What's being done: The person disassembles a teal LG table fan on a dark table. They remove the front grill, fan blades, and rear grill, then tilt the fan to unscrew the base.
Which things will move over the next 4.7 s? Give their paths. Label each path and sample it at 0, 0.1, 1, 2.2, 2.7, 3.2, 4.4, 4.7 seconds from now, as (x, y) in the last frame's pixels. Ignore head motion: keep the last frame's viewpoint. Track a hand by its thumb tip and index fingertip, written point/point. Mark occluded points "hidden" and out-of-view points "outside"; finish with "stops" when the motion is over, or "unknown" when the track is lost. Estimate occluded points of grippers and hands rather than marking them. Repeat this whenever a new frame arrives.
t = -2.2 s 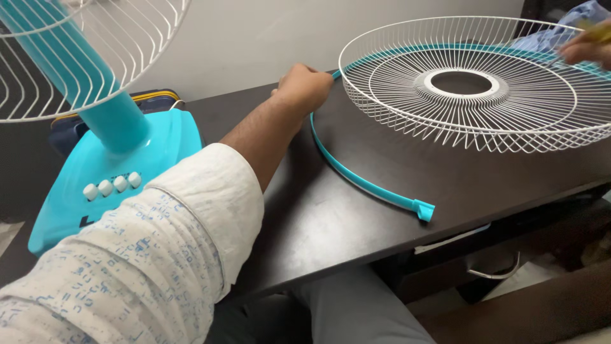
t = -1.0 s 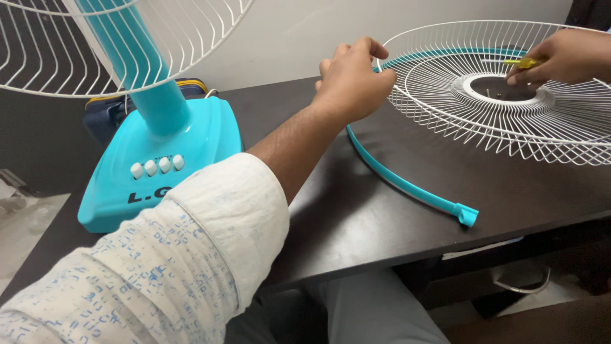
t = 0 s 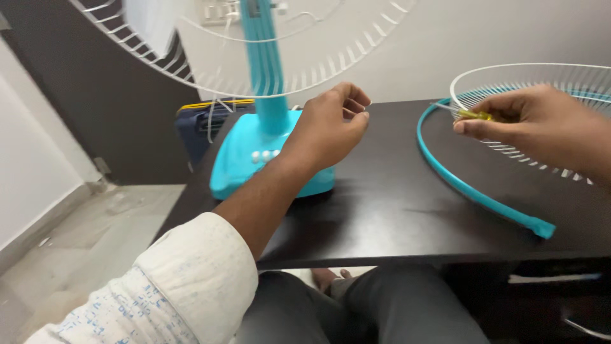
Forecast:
yellow-handled screwdriver: (468, 114) (440, 122) (337, 108) (322, 109) (330, 112) (331, 114) (398, 50) (412, 30)
left hand: (364, 114)/(363, 104) (337, 120)/(338, 112) (252, 124)/(234, 98) (281, 103)/(254, 74) (291, 111)/(264, 80) (289, 114)/(263, 84) (155, 58)/(156, 42) (160, 57)/(156, 41)
right hand: (461, 135)/(472, 132) (430, 140)/(443, 137) (332, 116)/(336, 115) (324, 119)/(321, 119) (332, 123)/(330, 123) (331, 125)/(330, 126) (367, 35)/(386, 27) (376, 33)/(395, 24)

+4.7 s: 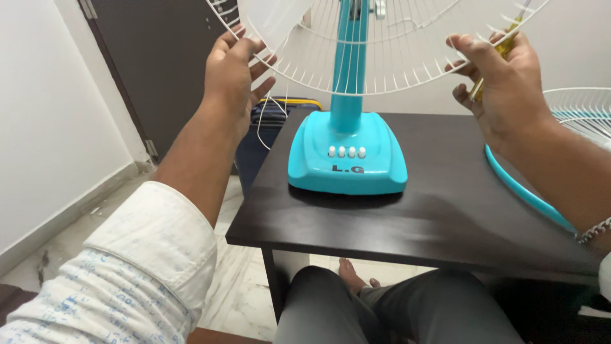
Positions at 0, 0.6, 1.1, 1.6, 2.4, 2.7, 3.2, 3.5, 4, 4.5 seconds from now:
yellow-handled screwdriver: (505, 45) (539, 11) (546, 1) (555, 6) outside outside outside outside outside outside
translucent white fan blade assembly: (279, 14) (279, 14) (279, 14) outside outside outside outside outside outside outside
left hand: (252, 44)/(245, 29) (258, 46)/(241, 28) outside outside outside outside outside outside outside outside
right hand: (468, 43)/(484, 37) (494, 18)/(510, 15) (498, 8)/(513, 15) (509, 10)/(528, 15) outside outside outside outside outside outside

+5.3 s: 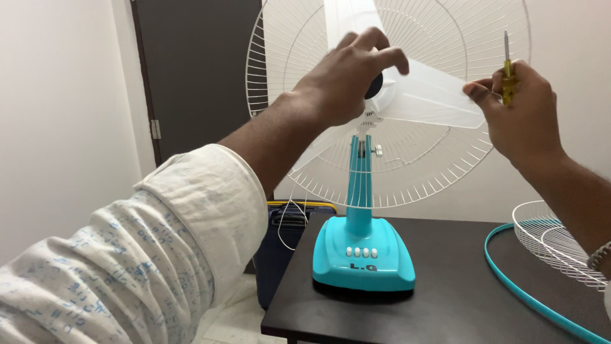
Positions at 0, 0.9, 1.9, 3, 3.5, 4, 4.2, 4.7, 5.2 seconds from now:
yellow-handled screwdriver: (508, 73) (502, 75) (501, 78) (502, 78) (501, 78) (506, 85) (505, 90) (523, 108) (566, 135)
black blade cap: (372, 82) (368, 82) (368, 81) (368, 77) (366, 82) (521, 261) hidden hidden hidden
translucent white fan blade assembly: (374, 83) (371, 84) (371, 84) (370, 82) (368, 83) (367, 80) (367, 77) (350, 84) (350, 84)
left hand: (370, 85)/(396, 64) (364, 93)/(382, 62) (368, 91)/(381, 62) (372, 94)/(375, 52) (355, 88)/(385, 63) (460, 265)/(499, 221) outside (474, 319)/(474, 290) (333, 113)/(316, 87)
right hand: (470, 89)/(489, 92) (468, 92)/(486, 95) (467, 93)/(485, 98) (466, 93)/(485, 100) (465, 93)/(484, 101) (469, 95)/(484, 104) (471, 99)/(489, 115) (487, 115)/(502, 126) (536, 140)/(533, 158)

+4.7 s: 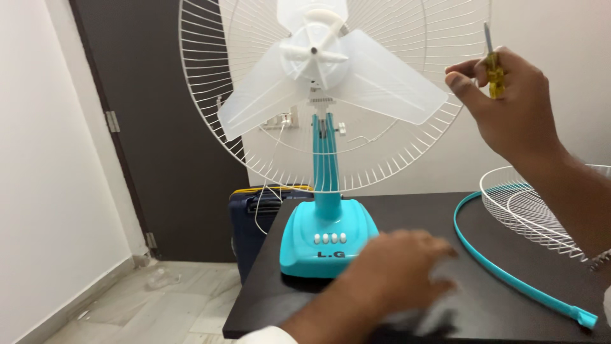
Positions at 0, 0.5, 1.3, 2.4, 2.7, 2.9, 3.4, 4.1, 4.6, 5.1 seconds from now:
yellow-handled screwdriver: (494, 65) (538, 90) (507, 80) (481, 60) (519, 58) (553, 92) outside outside outside outside
translucent white fan blade assembly: (314, 53) (314, 53) (317, 51) (314, 42) (356, 63) (414, 80) (579, 117) outside outside outside
left hand: (454, 284)/(453, 255) (298, 86)/(275, 58) (322, 122)/(274, 43) (310, 109)/(285, 32) (340, 135)/(320, 43) (393, 153)/(377, 49) (552, 189)/(537, 85) (514, 208)/(513, 168) (480, 219)/(478, 189) (483, 214)/(481, 186)
right hand: (458, 76)/(474, 86) (508, 98)/(506, 118) (483, 85)/(481, 109) (426, 95)/(472, 86) (438, 116)/(501, 82) (461, 161)/(532, 99) (603, 213)/outside outside outside outside

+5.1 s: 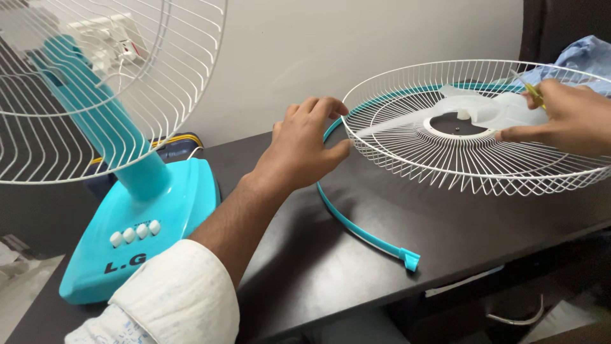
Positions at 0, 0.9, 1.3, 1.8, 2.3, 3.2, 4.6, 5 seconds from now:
yellow-handled screwdriver: (533, 93) (478, 74) (371, 140) (300, 179) (287, 165) (292, 158) (273, 163) (278, 160)
translucent white fan blade assembly: (492, 112) (416, 140) stops
left hand: (348, 147)/(344, 112) (302, 174)/(298, 141) (238, 229)/(238, 197) (169, 262)/(173, 230) (152, 249)/(153, 218) (142, 218)/(134, 186) (153, 220)/(147, 190) (154, 219)/(148, 189)
right hand: (498, 139)/(539, 110) (434, 117)/(466, 107) (339, 186)/(370, 166) (275, 226)/(308, 205) (257, 214)/(295, 195) (267, 205)/(305, 185) (247, 205)/(289, 189) (254, 201)/(298, 189)

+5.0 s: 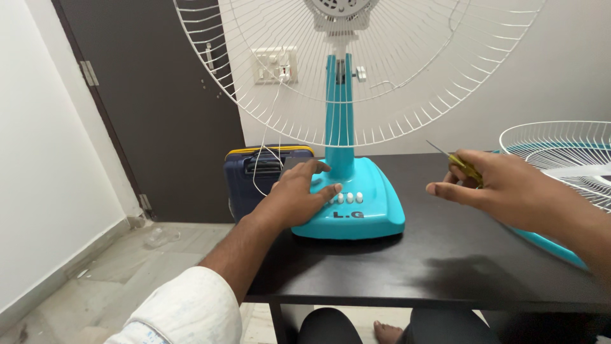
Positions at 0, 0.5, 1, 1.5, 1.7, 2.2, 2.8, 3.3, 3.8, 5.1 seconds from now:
yellow-handled screwdriver: (457, 162) (455, 143) (505, 49) (543, 23) (545, 28) (554, 28) (547, 28) (559, 16) hidden outside
left hand: (339, 189)/(324, 168) (336, 166)/(319, 162) (216, 1)/outside (195, 36)/(182, 12) (199, 41)/(186, 15) (199, 44)/(186, 17) (193, 43)/(178, 10) (197, 44)/(175, 10) (328, 13)/outside outside
right hand: (430, 191)/(464, 190) (445, 153)/(444, 161) (461, 73)/(481, 80) (483, 54)/(520, 42) (491, 50)/(523, 47) (500, 43)/(525, 47) (496, 59)/(520, 44) (508, 47)/(539, 35) outside outside

